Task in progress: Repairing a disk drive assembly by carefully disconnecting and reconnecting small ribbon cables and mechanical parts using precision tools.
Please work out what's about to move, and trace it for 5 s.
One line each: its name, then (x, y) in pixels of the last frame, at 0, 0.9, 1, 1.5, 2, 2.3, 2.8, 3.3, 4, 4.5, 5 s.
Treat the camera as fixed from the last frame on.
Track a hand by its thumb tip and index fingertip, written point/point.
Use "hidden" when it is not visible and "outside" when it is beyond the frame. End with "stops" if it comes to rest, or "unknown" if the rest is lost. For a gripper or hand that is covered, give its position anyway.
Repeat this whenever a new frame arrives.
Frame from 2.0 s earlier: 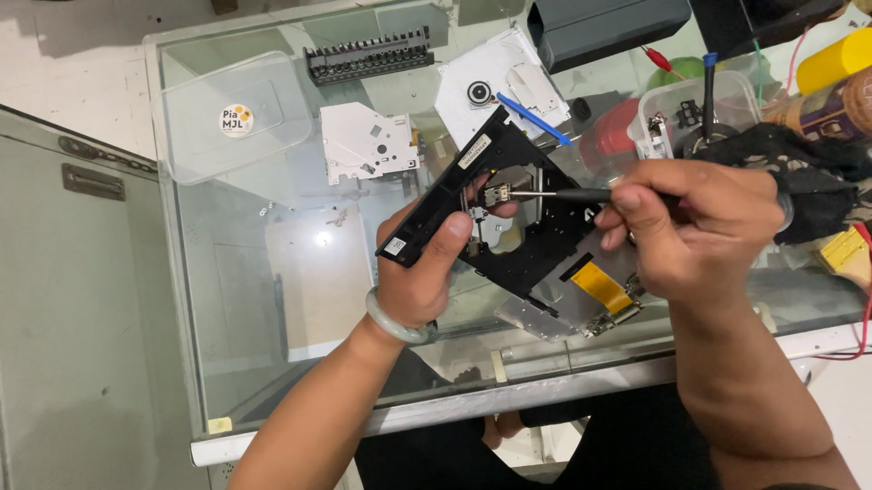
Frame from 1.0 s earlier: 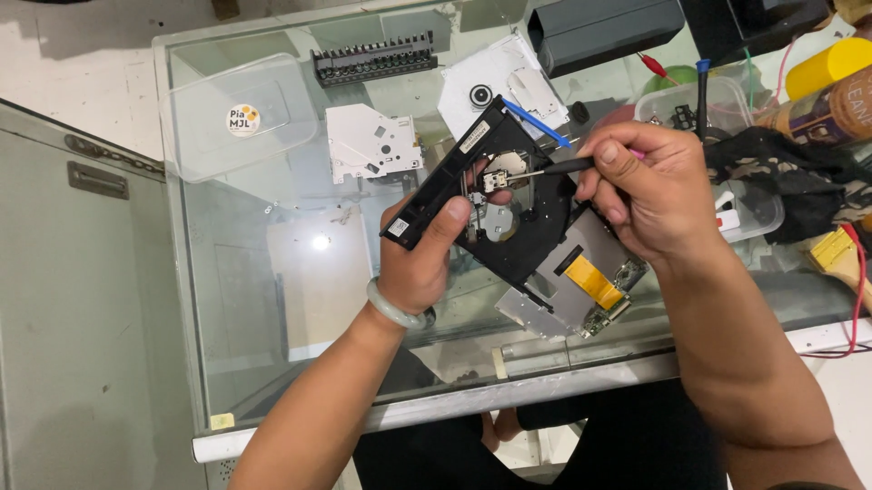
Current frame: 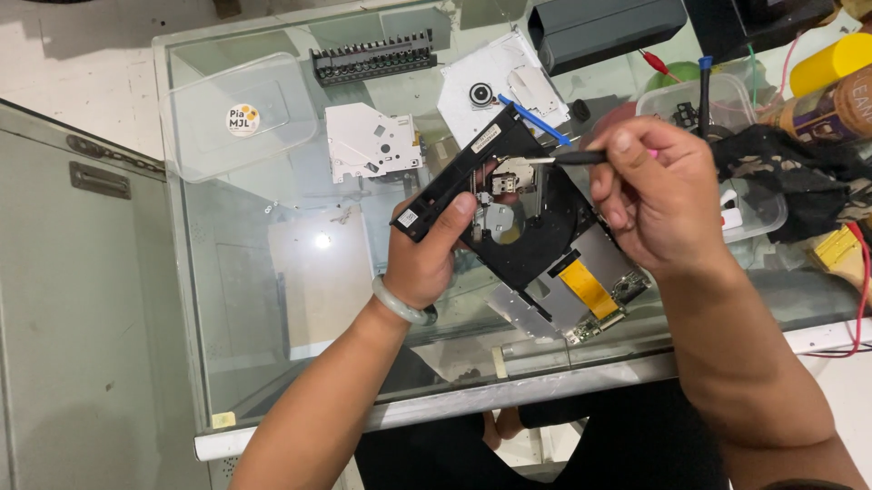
black disk drive tray assembly with orange ribbon cable: (525, 237) (525, 241) (521, 240) (527, 247) (528, 246) (527, 246) (524, 249) (534, 256) stops
black precision screwdriver with pink cap: (593, 158) (532, 166) (529, 169) (544, 156) (557, 153) (553, 153) (536, 168) (561, 155) (559, 160) stops
small metal laser pickup part: (505, 182) (512, 186) (509, 186) (523, 181) (526, 182) (526, 182) (522, 196) stops
left hand: (470, 198)/(489, 166) (478, 199)/(491, 175) (478, 199)/(493, 182) (490, 209)/(485, 233) (491, 207)/(508, 186) (488, 205)/(504, 183) (493, 213)/(474, 245) (499, 219)/(493, 231) (493, 219)/(518, 206) (494, 220)/(516, 212) (496, 226)/(516, 225)
right hand: (617, 136)/(599, 146) (533, 185)/(530, 184) (528, 188)/(523, 185) (530, 184)/(535, 173) (540, 172)/(549, 158) (537, 180)/(545, 165) (532, 198)/(525, 184) (543, 183)/(556, 165) (542, 182)/(551, 173) (545, 180)/(552, 176) (533, 197)/(545, 183)

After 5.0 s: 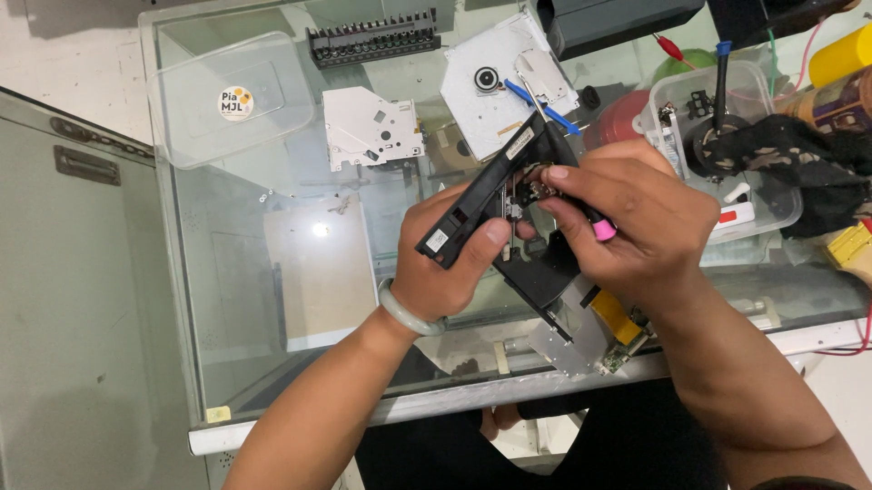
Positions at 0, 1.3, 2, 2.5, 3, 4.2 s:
black disk drive tray assembly with orange ribbon cable: (538, 255) (553, 257) (540, 267) (540, 274) (549, 275) (548, 281)
black precision screwdriver with pink cap: (567, 155) (723, 182) (590, 211) (581, 214) (589, 215) (625, 279)
small metal laser pickup part: (537, 184) (529, 220) (529, 222) (524, 226) (514, 224) (533, 231)
left hand: (504, 220)/(524, 218) (490, 230)/(515, 193) (514, 235)/(516, 208) (510, 229)/(527, 217) (514, 233)/(538, 234) (525, 235)/(554, 251)
right hand: (542, 189)/(556, 174) (807, 219)/(708, 235) (578, 234)/(563, 236) (566, 235)/(570, 236) (618, 264)/(584, 228) (678, 327)/(629, 285)

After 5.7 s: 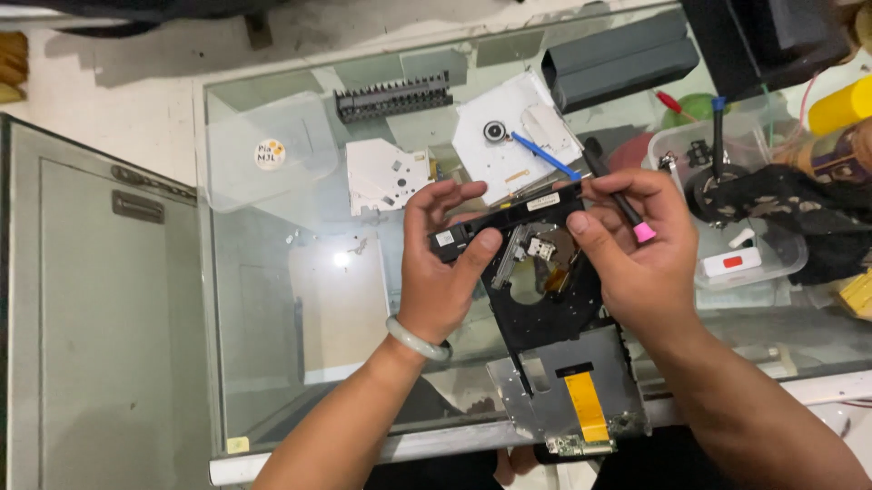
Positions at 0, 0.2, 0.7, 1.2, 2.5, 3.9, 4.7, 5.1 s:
black disk drive tray assembly with orange ribbon cable: (549, 313) (551, 307) (545, 315) (535, 313) (536, 320) stops
black precision screwdriver with pink cap: (609, 186) (613, 185) (582, 181) (575, 174) (542, 206) (573, 192) (573, 215) (579, 192)
small metal laser pickup part: (541, 249) (541, 241) (531, 247) (512, 232) (523, 238) (530, 246) (522, 246) (542, 246)
left hand: (497, 234)/(458, 190) (506, 243)/(466, 196) (520, 251)/(530, 229) (508, 232)/(508, 220) (516, 241)/(519, 236) (512, 243)/(521, 244) (492, 224)/(482, 204) (495, 224)/(476, 200)
right hand: (578, 216)/(604, 189) (582, 211)/(605, 181) (558, 213)/(576, 182) (569, 192)/(553, 171) (529, 234)/(524, 216) (542, 233)/(553, 221) (536, 244)/(553, 231) (550, 235)/(562, 228)

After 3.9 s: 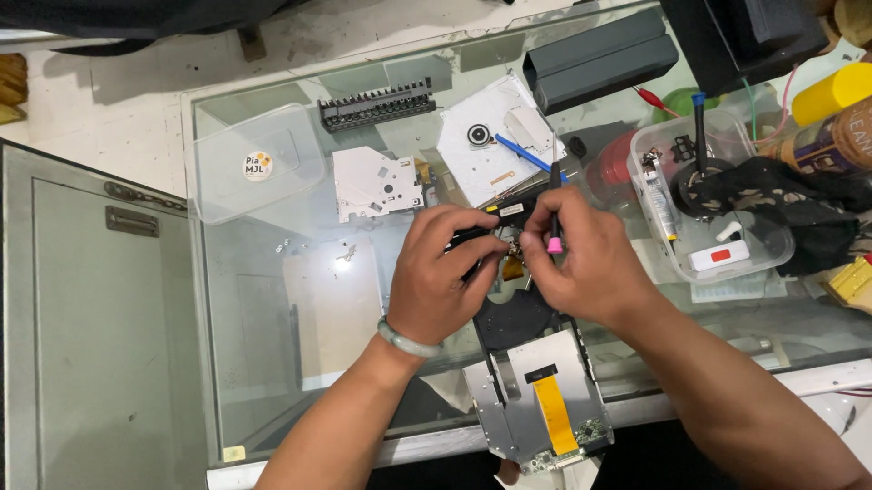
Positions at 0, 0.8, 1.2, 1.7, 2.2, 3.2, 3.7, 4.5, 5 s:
black disk drive tray assembly with orange ribbon cable: (523, 320) (517, 322) (519, 322) (521, 321) (518, 329) (487, 328) (500, 306) (522, 302) (522, 302)
black precision screwdriver with pink cap: (555, 191) (556, 214) (560, 190) (535, 195) (525, 206) (461, 217) (462, 264) (526, 195) (528, 195)
small metal laser pickup part: (514, 246) (507, 246) (526, 246) (527, 241) (509, 243) (375, 160) (401, 182) (487, 233) (495, 235)
left hand: (496, 244)/(503, 244) (474, 226)/(463, 206) (478, 225)/(458, 202) (508, 252)/(506, 226) (501, 246)/(509, 231) (370, 167)/(367, 157) (396, 189)/(394, 178) (483, 235)/(475, 223) (492, 236)/(486, 226)
right hand: (526, 233)/(536, 221) (521, 243)/(536, 230) (534, 234)/(544, 227) (539, 244)/(517, 238) (510, 239)/(499, 232) (458, 316)/(461, 252) (487, 334)/(455, 273) (497, 238)/(493, 225) (503, 238)/(493, 227)

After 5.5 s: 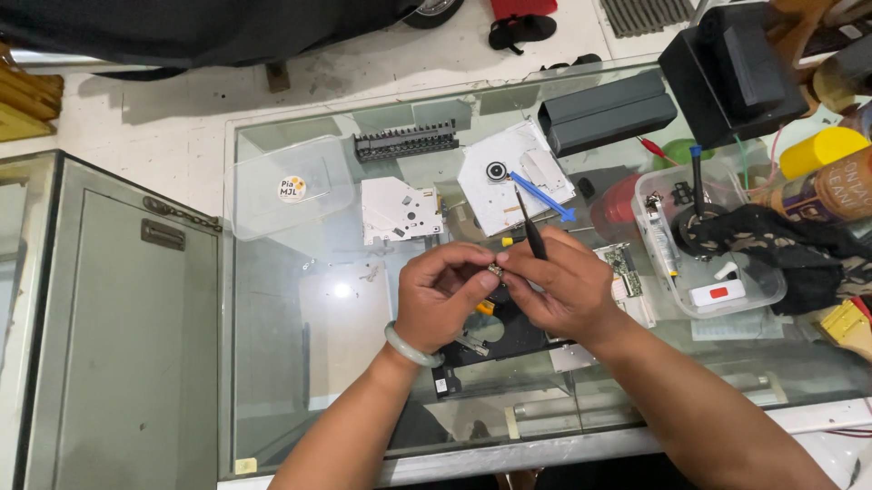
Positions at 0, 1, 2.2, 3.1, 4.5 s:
black precision screwdriver with pink cap: (535, 242) (540, 233) (577, 241) (566, 248) (622, 273)
small metal laser pickup part: (495, 269) (503, 262) (509, 279) stops
left hand: (494, 275)/(489, 258) (490, 265)/(498, 247) (507, 291)/(497, 271) (508, 294)/(494, 270) (505, 288)/(493, 283)
right hand: (501, 270)/(499, 265) (505, 272)/(509, 251) (522, 282)/(529, 260) (525, 283)/(520, 267) (619, 335)/(600, 272)

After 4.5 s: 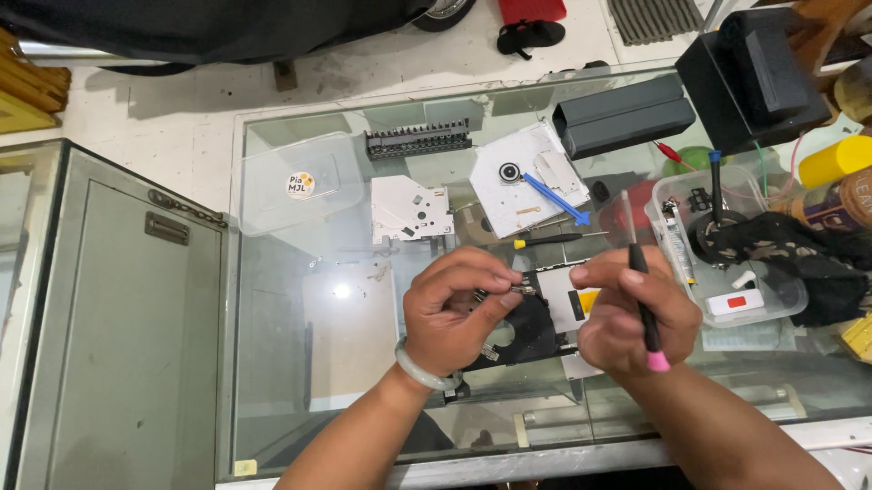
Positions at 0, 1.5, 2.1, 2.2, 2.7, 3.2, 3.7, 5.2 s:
black precision screwdriver with pink cap: (642, 279) (597, 350) (593, 349) (590, 349) (583, 349) (587, 342) (602, 338) (577, 286)
left hand: (519, 291)/(507, 287) (515, 291)/(499, 281) (514, 287)/(500, 282) (513, 285)/(499, 282) (513, 281)/(502, 277) (515, 281)/(502, 276) (522, 287)/(511, 277) (506, 280)/(507, 295)
right hand: (638, 343)/(618, 278) (594, 359)/(578, 321) (589, 353)/(573, 321) (584, 352)/(569, 320) (577, 349)/(557, 321) (573, 342)/(553, 318) (584, 338)/(563, 313) (522, 308)/(542, 288)

